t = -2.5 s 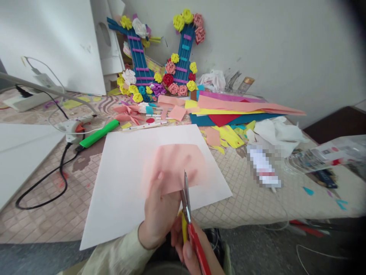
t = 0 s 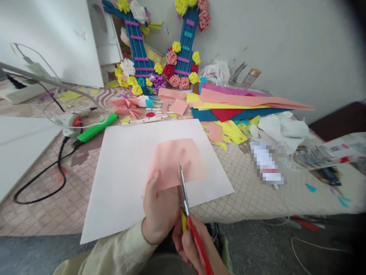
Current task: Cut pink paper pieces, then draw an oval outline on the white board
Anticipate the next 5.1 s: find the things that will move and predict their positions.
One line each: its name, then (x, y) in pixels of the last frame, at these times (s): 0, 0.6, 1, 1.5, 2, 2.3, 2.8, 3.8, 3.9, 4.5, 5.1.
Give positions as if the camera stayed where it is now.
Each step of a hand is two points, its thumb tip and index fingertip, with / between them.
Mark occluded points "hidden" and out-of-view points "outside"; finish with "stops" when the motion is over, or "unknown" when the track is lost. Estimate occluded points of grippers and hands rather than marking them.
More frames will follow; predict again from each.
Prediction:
pink paper sheet: (173, 163) (173, 163) (173, 164) (171, 164) (172, 164) (171, 164) (172, 164) (177, 169) stops
left hand: (157, 168)/(177, 154) (156, 167)/(176, 153) (157, 167)/(180, 158) (156, 167)/(177, 155) (157, 167)/(176, 156) (157, 166)/(179, 157) (157, 166)/(181, 156) (166, 172)/(192, 160) (165, 172)/(190, 158) (165, 172)/(188, 157) (164, 173)/(185, 155)
right hand: (183, 233)/(176, 245) (183, 228)/(179, 243) (182, 229)/(180, 244) (181, 229)/(178, 236) (182, 227)/(177, 234) (182, 228)/(177, 235) (182, 229)/(177, 236) (186, 231)/(179, 248) (185, 231)/(179, 246) (184, 230)/(179, 240) (184, 229)/(180, 238)

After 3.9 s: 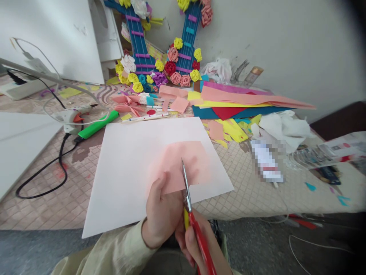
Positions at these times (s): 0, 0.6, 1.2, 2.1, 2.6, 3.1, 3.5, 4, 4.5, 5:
pink paper sheet: (178, 166) (179, 167) (178, 167) (179, 168) (180, 174) stops
left hand: (166, 168)/(191, 155) (166, 168)/(189, 154) (165, 170)/(186, 152) (169, 172)/(193, 155) (173, 181)/(209, 179) (173, 182)/(199, 167) (169, 184)/(194, 165) (165, 178)/(190, 162) stops
right hand: (186, 226)/(180, 241) (185, 225)/(179, 236) (185, 224)/(180, 233) (187, 230)/(180, 243) (188, 228)/(179, 237) (190, 230)/(177, 228) (188, 226)/(181, 239) stops

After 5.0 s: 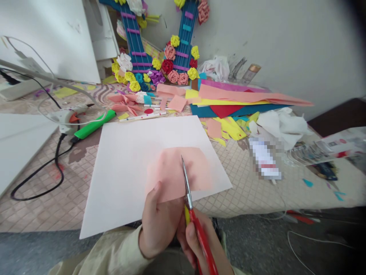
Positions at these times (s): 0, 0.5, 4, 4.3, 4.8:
left hand: (163, 177)/(187, 159) (160, 178)/(179, 157) unknown
right hand: (186, 222)/(180, 239) (184, 222)/(182, 233) (190, 219)/(188, 232) (191, 218)/(186, 232) (191, 218)/(186, 237)

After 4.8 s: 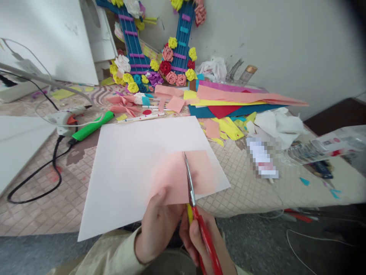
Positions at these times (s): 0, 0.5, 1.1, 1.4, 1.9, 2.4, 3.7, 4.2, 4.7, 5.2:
red and yellow scissors: (194, 206) (194, 207) (193, 206) (195, 206) (195, 205) (194, 203) (193, 200) (191, 217) (228, 172) (232, 112)
pink paper sheet: (180, 176) (179, 178) (179, 178) (179, 179) (178, 181) (175, 177) (169, 176) (156, 172) (157, 179) (158, 185)
small pink paper cutout: hidden hidden hidden hidden hidden hidden (200, 180) (186, 167) (201, 193) (218, 126)
left hand: (166, 185)/(180, 167) (166, 185)/(180, 169) (165, 184)/(178, 165) (166, 185)/(181, 169) (169, 186)/(186, 174) (171, 187)/(190, 174) (167, 180)/(184, 167) (151, 173)/(158, 157) unknown
right hand: (189, 217)/(185, 237) (190, 219)/(187, 237) (190, 218)/(186, 231) (189, 217)/(186, 238) (190, 216)/(185, 227) (190, 211)/(187, 227) (188, 203)/(184, 231) (195, 224)/(181, 242) (206, 182)/(212, 183) (221, 115)/(221, 116)

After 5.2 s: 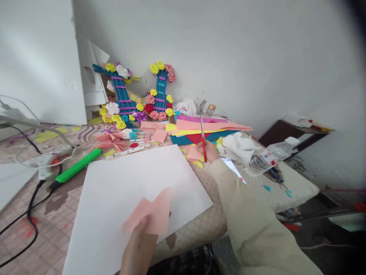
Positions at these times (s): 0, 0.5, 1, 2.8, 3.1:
pink paper sheet: (150, 215) (142, 211) (150, 201) (152, 183) (156, 187)
left hand: (144, 207)/(155, 199) (140, 212)/(147, 198) (146, 211)/(154, 198) (143, 190)/(149, 173) (148, 192)/(159, 187)
right hand: (196, 143)/(196, 144) (194, 142)/(193, 141) (192, 151)/(193, 155) unknown

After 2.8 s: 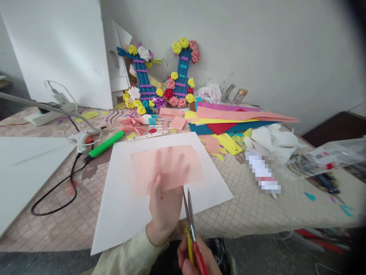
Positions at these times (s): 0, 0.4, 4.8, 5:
pink paper sheet: (168, 168) (171, 172) (174, 177) (174, 177)
left hand: (158, 173)/(165, 157) (163, 176)/(175, 173) (164, 182)/(176, 167) (164, 182)/(176, 166)

